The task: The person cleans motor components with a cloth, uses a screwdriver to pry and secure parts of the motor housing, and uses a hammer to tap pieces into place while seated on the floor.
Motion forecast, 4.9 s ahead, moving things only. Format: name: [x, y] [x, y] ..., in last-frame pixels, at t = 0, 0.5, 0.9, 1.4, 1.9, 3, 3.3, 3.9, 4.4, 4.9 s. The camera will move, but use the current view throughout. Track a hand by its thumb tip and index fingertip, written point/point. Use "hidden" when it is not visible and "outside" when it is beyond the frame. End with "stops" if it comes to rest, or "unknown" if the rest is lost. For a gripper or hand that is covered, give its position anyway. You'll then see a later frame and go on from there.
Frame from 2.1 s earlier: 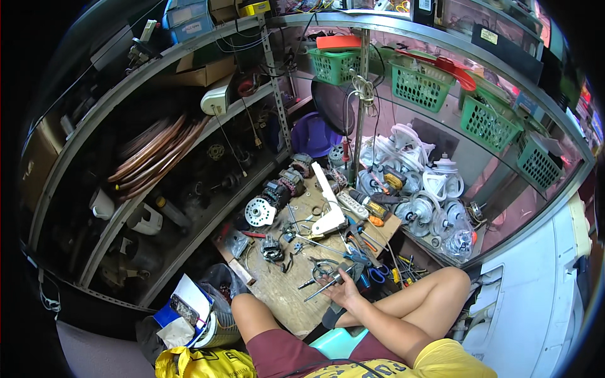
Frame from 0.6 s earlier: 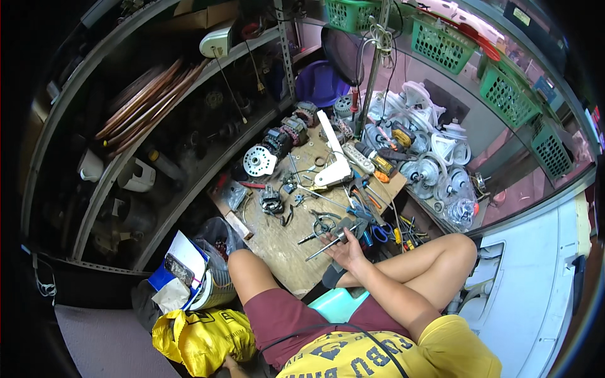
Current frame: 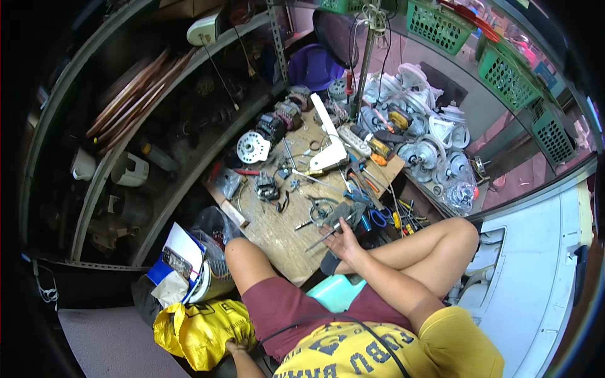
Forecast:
motor rotor with steel shaft: [334, 230] [332, 229] [328, 230] [324, 231] [338, 219] [324, 207] stops
long blue-handled screwdriver: [327, 185] [327, 185] [327, 185] [327, 185] [327, 185] [329, 186] [337, 214] [345, 210] [338, 208] [339, 232]
round metal motor end housing: [322, 210] [322, 210] [322, 210] [322, 210] [321, 212] [298, 229] stops
left hand: [223, 332]/[230, 327] [212, 328]/[222, 330] [217, 331]/[227, 336] [238, 244]/[226, 234] [311, 217]/[306, 211] [310, 244]/[285, 224] [303, 240]/[279, 222] [332, 267]/[328, 262] [372, 291]/[364, 292] [367, 278]/[362, 280]
right hand: [338, 219]/[333, 222] [339, 210]/[339, 215] [333, 212]/[335, 218] [325, 218]/[336, 220] [345, 203]/[348, 205] [352, 198]/[353, 187] [364, 226]/[361, 213] [367, 233]/[364, 217] [363, 229]/[360, 214] [362, 240]/[356, 229]

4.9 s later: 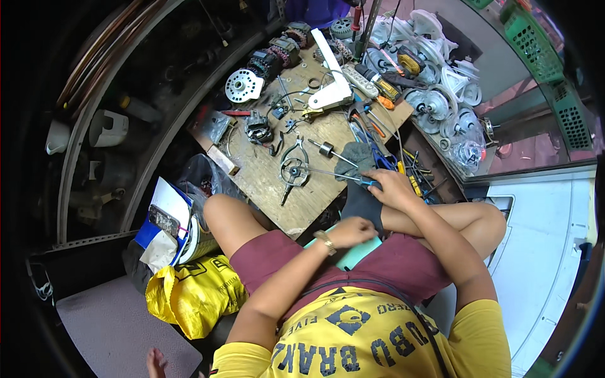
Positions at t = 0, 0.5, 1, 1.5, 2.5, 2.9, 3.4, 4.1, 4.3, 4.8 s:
long blue-handled screwdriver: [343, 177] [338, 181] [342, 175] [338, 179] [345, 184] [334, 185] [325, 186] [321, 177] [326, 173] [331, 177]
yellow plastic bag: [194, 295] [194, 295] [195, 294] [196, 304] [200, 335] stops
left hand: [373, 232]/[367, 234] [306, 186]/[281, 158] [206, 267]/[194, 260] unknown
right hand: [370, 188]/[363, 175] [364, 192]/[358, 180] [367, 190]/[361, 177] [366, 193]/[360, 179] [368, 201]/[364, 187] [356, 201]/[355, 187] [346, 203]/[348, 196] [345, 194]/[347, 192] [348, 190]/[350, 184] [358, 197]/[357, 186]

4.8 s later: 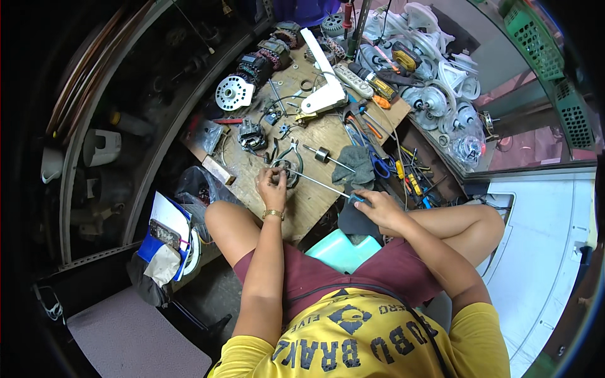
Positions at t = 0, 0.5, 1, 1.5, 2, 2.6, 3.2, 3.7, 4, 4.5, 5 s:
long blue-handled screwdriver: [328, 187] [340, 187] [317, 183] [316, 158] [316, 138] [327, 202] [331, 199] [332, 198] [330, 191] [330, 195] [322, 192]
round metal motor end housing: [286, 174] [291, 172] [284, 172] [286, 173] [290, 172] [291, 177] [298, 172] [298, 172] [297, 173] [300, 172] [291, 168]
small dark ring washer: [280, 166] [268, 173] [260, 176] stops
left hand: [280, 173]/[279, 172] [265, 179]/[261, 181] [288, 182]/[269, 170] [284, 184]/[272, 165] [291, 181]/[277, 166] [298, 193]/[274, 168] [307, 188]/[283, 162] [307, 189]/[284, 162] [307, 189]/[284, 162] [307, 189]/[284, 162] [302, 182]/[277, 160]
right hand: [356, 205]/[355, 193] [363, 207]/[359, 190] [344, 189]/[333, 182] [319, 174]/[320, 173] [340, 115]/[337, 116] [350, 225]/[349, 206] [355, 221]/[353, 206] [353, 218]/[351, 204] [348, 204]/[348, 192] [350, 212]/[351, 201] [340, 212]/[340, 203]

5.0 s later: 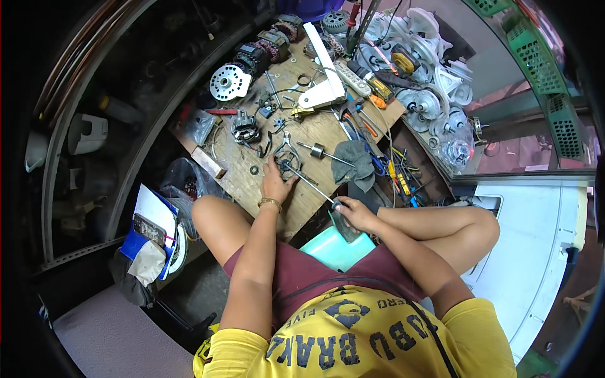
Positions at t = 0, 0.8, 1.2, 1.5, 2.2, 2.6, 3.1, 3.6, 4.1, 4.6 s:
grey cleaning cloth: [353, 164] [353, 164] [353, 164] [353, 164] [353, 164] [367, 143] [363, 154] [339, 151] stops
long blue-handled screwdriver: [317, 190] [311, 189] [312, 180] [312, 185] [383, 178] [388, 180] [377, 195] [350, 138] [334, 137] [331, 137]
left hand: [295, 179]/[272, 156] [293, 179]/[268, 157] [277, 164]/[268, 160] [272, 160]/[271, 160] [336, 159]/[326, 150] [355, 146]/[350, 139] [350, 145]/[339, 142] [297, 155]/[294, 148] [283, 171]/[284, 168] [281, 168]/[282, 167]
right hand: [335, 210]/[334, 201] [334, 206]/[329, 203] [338, 203]/[334, 198] [340, 210]/[338, 202] [400, 212]/[404, 205] [402, 211]/[405, 202] [396, 227]/[399, 221] [385, 161]/[387, 148] [364, 152]/[366, 141] [365, 153]/[366, 141]

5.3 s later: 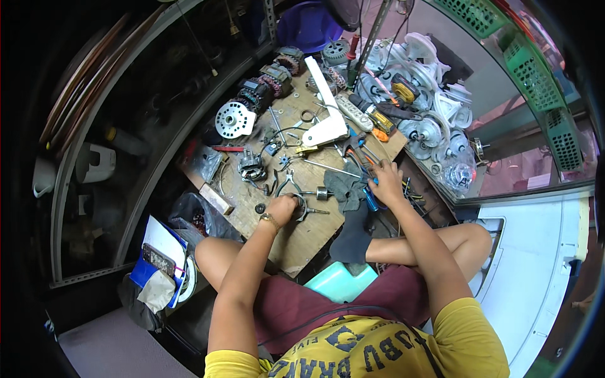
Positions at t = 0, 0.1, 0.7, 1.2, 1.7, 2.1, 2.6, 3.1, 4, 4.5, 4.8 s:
small metal bushing: hidden hidden hidden hidden hidden hidden [352, 226] [347, 246] [340, 258] [311, 226] [303, 218]
left hand: [292, 206]/[291, 206] [292, 207]/[291, 208] [191, 200]/[187, 194] [184, 284]/[185, 275] [208, 315]/[209, 313] [226, 191]/[227, 189] [253, 182]/[236, 166] [329, 246]/[336, 240] [331, 262]/[336, 251] [310, 226]/[313, 219] [307, 220]/[304, 211]
right hand: [370, 182]/[371, 169] [352, 169]/[352, 157] [284, 127]/[280, 124] [277, 130]/[277, 126] [340, 168]/[335, 171] [368, 195]/[363, 199] [358, 230]/[346, 212] [344, 253]/[369, 204] [366, 251]/[370, 254] [352, 198]/[353, 193] [345, 183]/[350, 181]

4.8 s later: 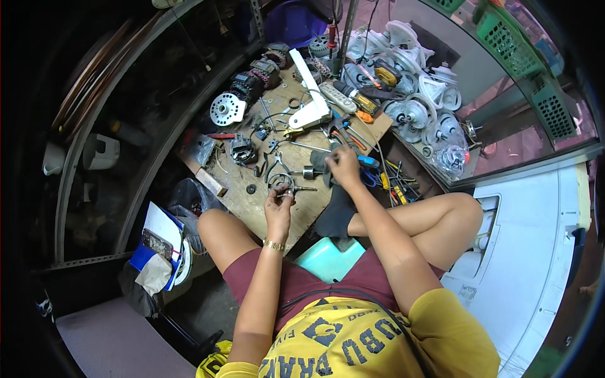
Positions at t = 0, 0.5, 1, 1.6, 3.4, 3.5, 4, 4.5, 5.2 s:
grey cleaning cloth: [322, 163] [333, 182] [329, 181] [330, 187] [323, 177] [321, 178] [326, 182] [332, 186] [333, 182]
small metal bushing: [286, 192] [316, 177] [306, 173] [311, 170] [313, 162] [312, 161] [316, 163] [327, 171] [329, 173]
left hand: [289, 193]/[287, 186] [318, 179]/[314, 170] [302, 173]/[298, 160] [314, 172]/[299, 157] [309, 154]/[292, 144] [307, 154]/[291, 144] [319, 162]/[307, 149] [322, 170]/[322, 163] [327, 173]/[325, 169]
right hand: [327, 160]/[332, 158] [323, 177]/[324, 172] [344, 170]/[347, 165] [331, 184]/[333, 165] [321, 180]/[322, 167] [321, 181]/[324, 168] [336, 169]/[334, 169] [337, 172]/[334, 168] [338, 175]/[338, 169]

